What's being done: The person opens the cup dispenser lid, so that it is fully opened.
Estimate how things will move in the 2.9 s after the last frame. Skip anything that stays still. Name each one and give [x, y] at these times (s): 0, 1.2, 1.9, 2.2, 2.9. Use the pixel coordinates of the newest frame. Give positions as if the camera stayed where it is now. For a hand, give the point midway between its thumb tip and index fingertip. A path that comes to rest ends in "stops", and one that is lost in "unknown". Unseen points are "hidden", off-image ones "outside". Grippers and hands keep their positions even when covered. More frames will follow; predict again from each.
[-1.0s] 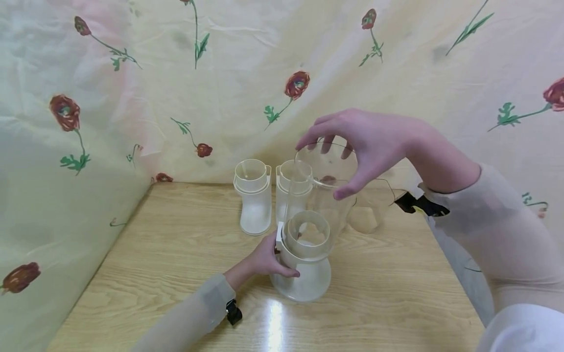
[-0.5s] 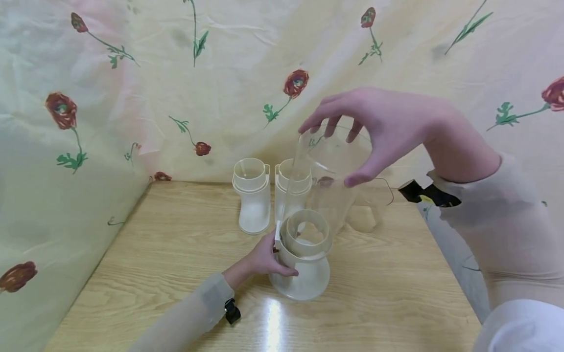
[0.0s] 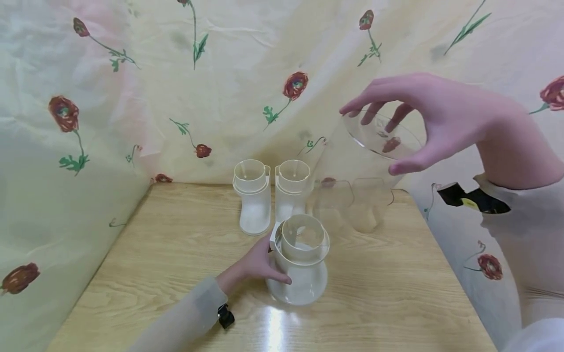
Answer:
large white dispenser base: [300, 261] [283, 264] [244, 262] [221, 248] [203, 225]
clear cylindrical dispenser lid: [360, 174] [384, 190] [404, 199] [416, 202] [433, 207]
left hand: [301, 253] [279, 247] [248, 237] [223, 228] [202, 207]
right hand: [376, 144] [398, 159] [418, 168] [429, 174] [443, 180]

